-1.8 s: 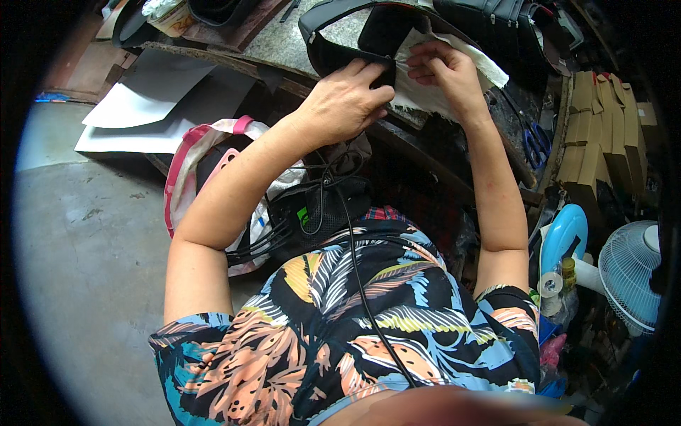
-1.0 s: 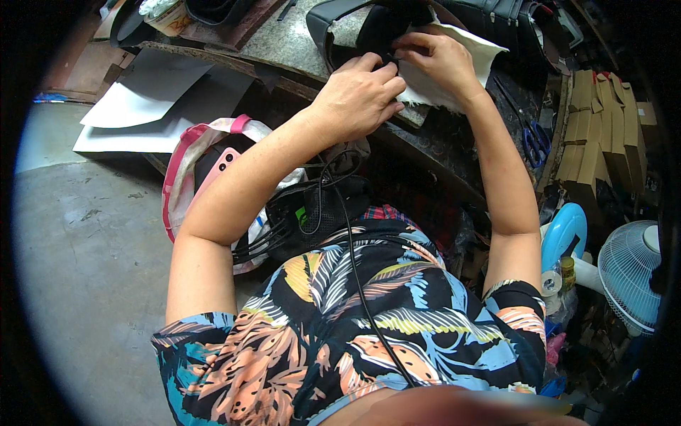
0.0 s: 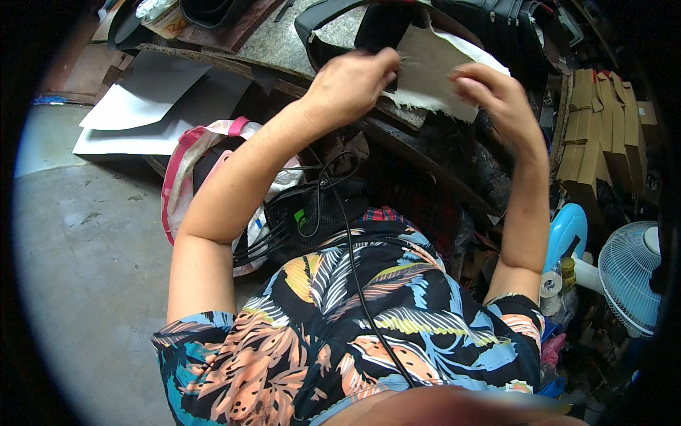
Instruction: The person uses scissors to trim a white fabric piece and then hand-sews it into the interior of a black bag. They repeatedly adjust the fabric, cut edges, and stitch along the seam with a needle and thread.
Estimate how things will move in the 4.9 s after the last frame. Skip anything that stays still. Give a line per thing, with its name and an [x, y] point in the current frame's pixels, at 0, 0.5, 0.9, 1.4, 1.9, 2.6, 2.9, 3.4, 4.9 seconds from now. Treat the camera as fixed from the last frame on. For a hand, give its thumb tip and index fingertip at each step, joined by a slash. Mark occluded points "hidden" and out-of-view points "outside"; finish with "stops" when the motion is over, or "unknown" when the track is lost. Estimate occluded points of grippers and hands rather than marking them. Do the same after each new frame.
black shoe upper with white fabric lining: [398, 45] [395, 47] [396, 49] [397, 47] [398, 39] [396, 45] [391, 51] stops
blue-handled scissors: [526, 127] [526, 126] [526, 126] [537, 103] [439, 24] [470, 81] [463, 75] [471, 89] [466, 95]
left hand: [391, 76]/[385, 65] [374, 56]/[368, 33] [373, 47]/[365, 34] [362, 41]/[363, 33] [362, 33]/[356, 34] [385, 69]/[376, 44] [392, 85]/[368, 47] [386, 87]/[377, 64] [388, 74]/[386, 47]
right hand: [465, 85]/[454, 79] [533, 150]/[541, 138] [534, 147]/[543, 128] [539, 142]/[547, 109] [441, 36]/[452, 18] [484, 109]/[495, 86] [473, 89]/[486, 71] [480, 97]/[491, 78] [467, 111]/[492, 104]

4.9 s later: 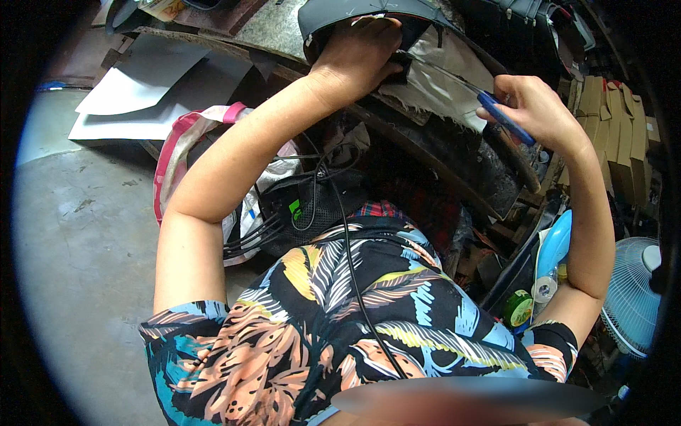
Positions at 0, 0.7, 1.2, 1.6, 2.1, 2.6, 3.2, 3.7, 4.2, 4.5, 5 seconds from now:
black shoe upper with white fabric lining: [402, 47] [404, 47] [406, 47] [405, 47] [404, 45] [401, 45] [405, 45] [405, 44] [409, 45] [417, 38] [406, 38]
blue-handled scissors: [479, 94] [473, 86] [476, 83] [470, 86] [479, 79] [472, 71] [464, 66] [464, 66] [551, 107] [531, 128] [531, 127]
left hand: [398, 65]/[398, 37] [398, 64]/[399, 34] [399, 64]/[402, 35] [402, 65]/[397, 42] [399, 63]/[402, 32] [397, 61]/[404, 28] [399, 61]/[398, 36] [398, 60]/[395, 39] [397, 63]/[402, 29] [394, 47]/[400, 32] [396, 73]/[400, 51]
right hand: [478, 110]/[504, 105] [481, 99]/[508, 91] [472, 102]/[511, 91] [480, 101]/[503, 94] [495, 96]/[511, 86] [498, 93]/[506, 72] [495, 87]/[499, 70] [493, 85]/[500, 73] [546, 130]/[557, 124] [538, 140]/[544, 131] [440, 52]/[432, 39]

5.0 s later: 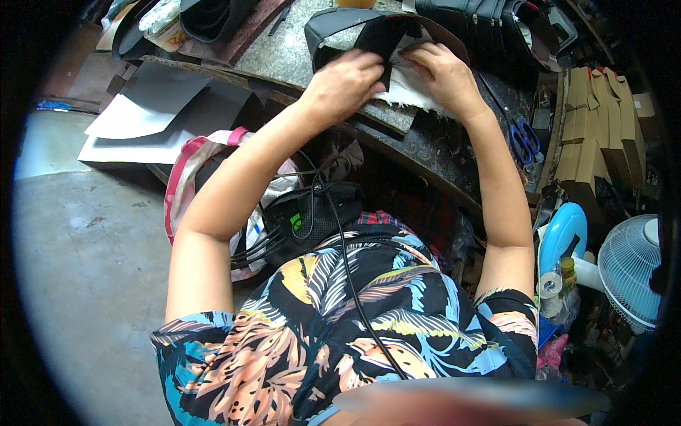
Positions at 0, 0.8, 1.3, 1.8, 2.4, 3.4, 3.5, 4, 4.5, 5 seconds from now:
black shoe upper with white fabric lining: [389, 55] [377, 40] [387, 44] [390, 40] [386, 42] [386, 42] [386, 42] [386, 42] [385, 64] [387, 65]
left hand: [380, 90]/[381, 69] [397, 76]/[410, 32] [409, 82]/[406, 73] [401, 79]/[404, 59] outside outside outside outside [383, 96]/[371, 85] [356, 82]/[355, 67]
right hand: [419, 65]/[410, 54] [424, 73]/[417, 56] [440, 75]/[417, 54] outside outside outside outside outside [428, 93]/[410, 72] [383, 109]/[389, 79]

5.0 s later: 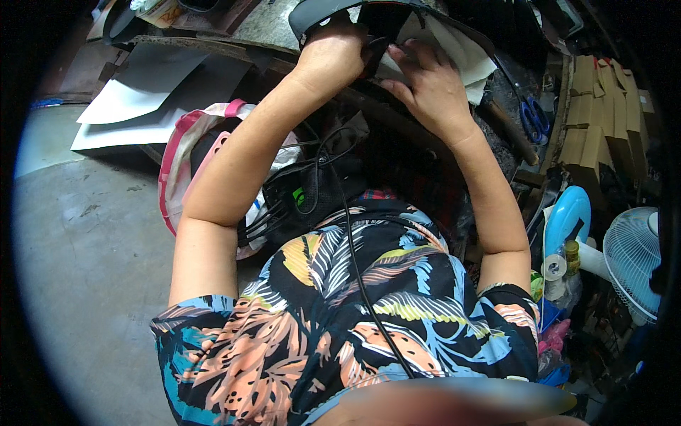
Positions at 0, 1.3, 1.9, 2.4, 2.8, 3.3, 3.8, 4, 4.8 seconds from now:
black shoe upper with white fabric lining: [394, 37] [392, 41] [397, 37] [386, 26] outside [294, 4] [288, 2] stops
left hand: [362, 53]/[360, 38] [358, 57]/[357, 49] [380, 61]/[381, 51] [346, 65]/[350, 42] [270, 5]/outside [313, 1]/outside outside outside [486, 9]/outside
right hand: [391, 80]/[398, 49] [381, 86]/[382, 63] [383, 105]/[390, 87] [444, 34]/outside [403, 17]/outside outside [528, 11]/[547, 0] [528, 15]/[543, 5] [553, 13]/[572, 9]

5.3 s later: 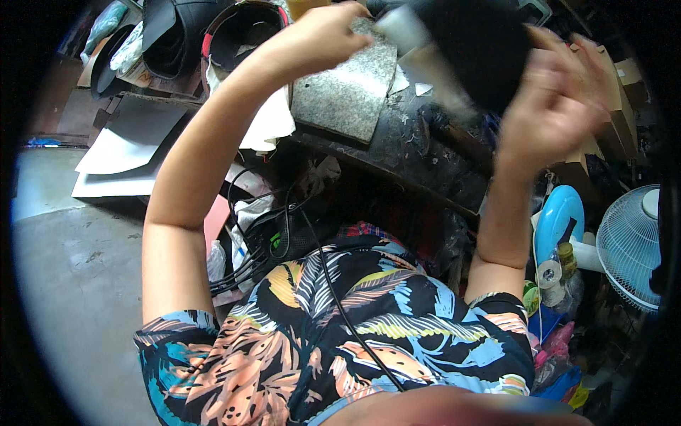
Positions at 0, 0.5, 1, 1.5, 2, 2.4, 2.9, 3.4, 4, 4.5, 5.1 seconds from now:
black shoe upper with brown interior and white lining: [468, 53] [412, 81] [408, 67] [377, 68] [369, 68] [376, 74] [380, 80] [378, 92] [389, 109] [384, 107] [383, 116]
wooden-handled hammer: [455, 134] [468, 127] [476, 123] [463, 116] stops
left hand: [367, 38]/[365, 16] [400, 118]/[421, 63] [347, 73]/[352, 72] [345, 73]/[361, 71] [352, 98]/[351, 90] [353, 72]/[350, 19] [369, 94]/[376, 84] [366, 55]/[374, 45] [385, 96]/[390, 85] [367, 77]/[380, 69] [361, 94]/[382, 91]
right hand: [541, 54]/[565, 52] [480, 127]/[490, 100] [476, 132]/[486, 118] [399, 71]/[391, 50] [367, 50]/[356, 24] [409, 53]/[404, 53] [424, 38]/[409, 33] [386, 111]/[372, 84] [405, 185]/[403, 174] [373, 136]/[393, 120] [372, 170]/[379, 168]

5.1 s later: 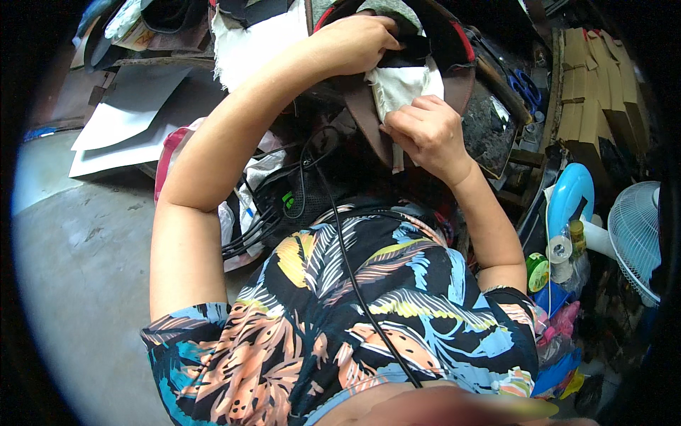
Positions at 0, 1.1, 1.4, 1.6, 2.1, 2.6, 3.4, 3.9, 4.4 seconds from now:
black shoe upper with brown interior and white lining: [402, 70] [405, 48] [409, 46] [409, 48] [407, 48] [394, 35] [404, 36] [417, 41] [413, 43]
wooden-handled hammer: [499, 85] [499, 85] [499, 85] [499, 85] [497, 75] [498, 67] [499, 57] [499, 57] hidden
left hand: [376, 46]/[399, 44] [413, 52]/[417, 24] [413, 51]/[418, 23] [413, 55]/[419, 27] [409, 51]/[419, 24] [395, 41]/[413, 15] [405, 54]/[420, 25] [416, 48]/[425, 22] [414, 49]/[427, 17]
right hand: [388, 129]/[396, 127] [430, 40]/[438, 33] [460, 43]/[453, 49] [468, 58]/[460, 67] [491, 84]/[501, 67] [457, 30]/[459, 26] [433, 50]/[441, 42] [446, 53]/[454, 48] [472, 43]/[482, 49]

